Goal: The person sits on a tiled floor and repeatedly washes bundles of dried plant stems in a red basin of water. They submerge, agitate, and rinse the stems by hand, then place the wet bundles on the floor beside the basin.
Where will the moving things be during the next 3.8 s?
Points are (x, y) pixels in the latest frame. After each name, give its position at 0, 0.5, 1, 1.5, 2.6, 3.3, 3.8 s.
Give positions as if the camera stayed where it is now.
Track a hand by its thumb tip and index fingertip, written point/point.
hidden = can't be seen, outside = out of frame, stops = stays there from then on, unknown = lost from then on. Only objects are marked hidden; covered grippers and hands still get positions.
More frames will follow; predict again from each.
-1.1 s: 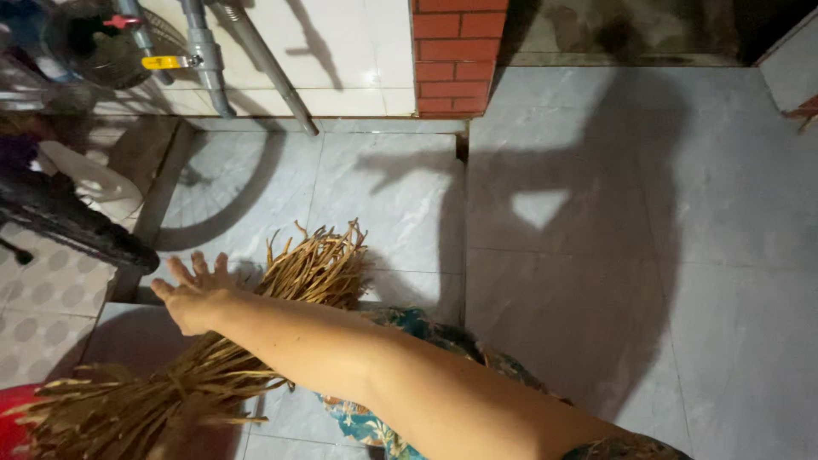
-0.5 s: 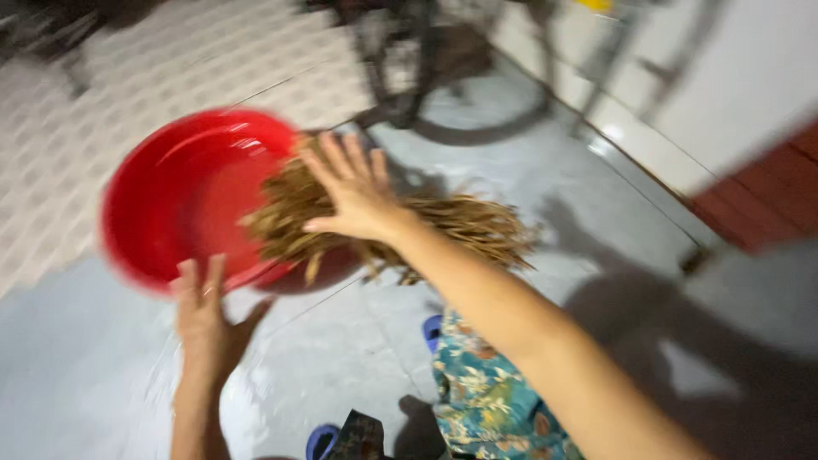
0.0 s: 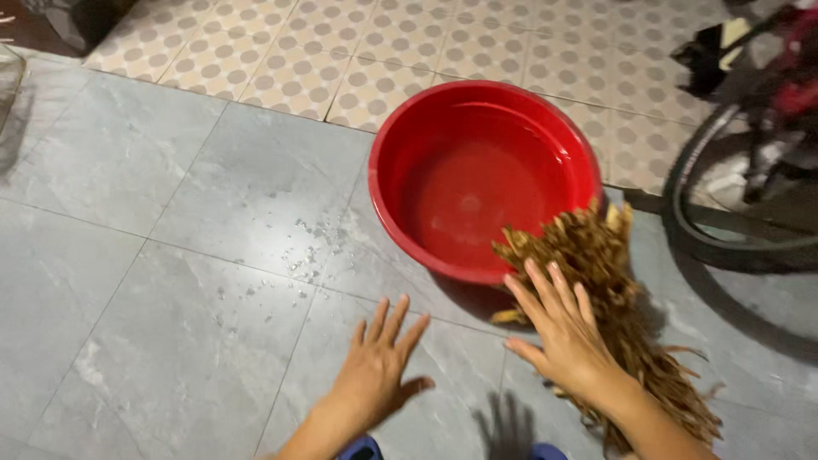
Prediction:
left hand: (426, 386)/(422, 316) (455, 402)/(446, 347) outside/(468, 455) outside unknown
right hand: (509, 346)/(509, 275) (464, 329)/(467, 294) (451, 404)/(446, 381) outside unknown

